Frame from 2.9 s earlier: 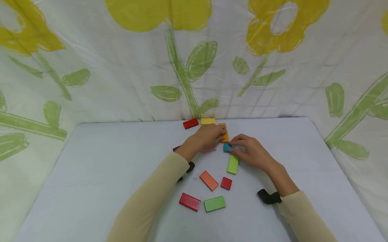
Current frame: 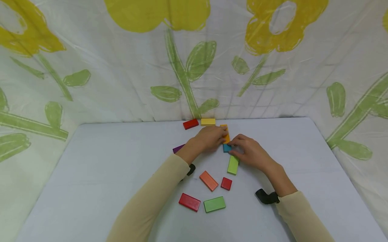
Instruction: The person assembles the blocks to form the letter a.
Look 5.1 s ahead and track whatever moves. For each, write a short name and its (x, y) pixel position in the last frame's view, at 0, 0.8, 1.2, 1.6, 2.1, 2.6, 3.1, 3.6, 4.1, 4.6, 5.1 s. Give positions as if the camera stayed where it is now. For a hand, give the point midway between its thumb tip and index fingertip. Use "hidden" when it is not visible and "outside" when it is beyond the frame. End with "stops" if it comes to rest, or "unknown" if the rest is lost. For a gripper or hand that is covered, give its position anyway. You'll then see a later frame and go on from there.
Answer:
left hand: (224, 140) (222, 141) (223, 138) (223, 136) (218, 134) (212, 132) (201, 132) (201, 131) (206, 128) (209, 126) (210, 126)
right hand: (226, 150) (227, 149) (228, 147) (229, 146) (222, 142) stops

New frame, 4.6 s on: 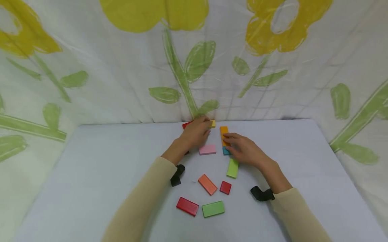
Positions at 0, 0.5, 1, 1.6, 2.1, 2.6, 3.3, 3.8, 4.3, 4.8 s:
yellow rectangular block: (213, 124) (213, 125) (213, 127) (213, 128) (214, 129) (216, 129) stops

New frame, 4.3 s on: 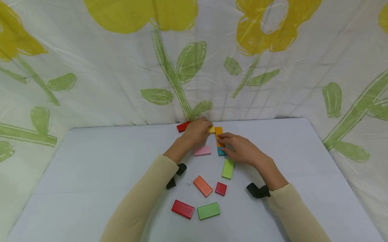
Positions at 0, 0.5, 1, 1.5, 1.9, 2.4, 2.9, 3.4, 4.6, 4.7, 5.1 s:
dark red rectangular block: (182, 126) (182, 126) (182, 126) (182, 126) (187, 126) (188, 127) (188, 129) (189, 129) (195, 131) stops
left hand: (208, 130) (209, 130) (208, 127) (187, 129) (184, 129) (185, 128) (185, 130) (186, 129) (192, 132) stops

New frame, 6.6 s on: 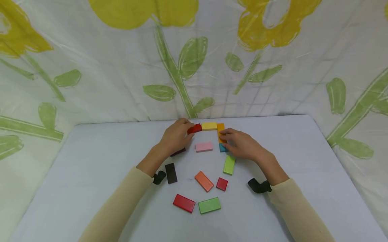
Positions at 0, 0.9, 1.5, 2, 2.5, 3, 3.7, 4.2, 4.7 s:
left hand: (192, 131) (202, 145) (208, 146) stops

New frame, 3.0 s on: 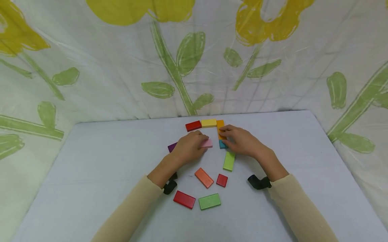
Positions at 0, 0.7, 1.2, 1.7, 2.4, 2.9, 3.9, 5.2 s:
left hand: (205, 144) (203, 145) (205, 144) (205, 144) (209, 144) (212, 145) (212, 147) (224, 165)

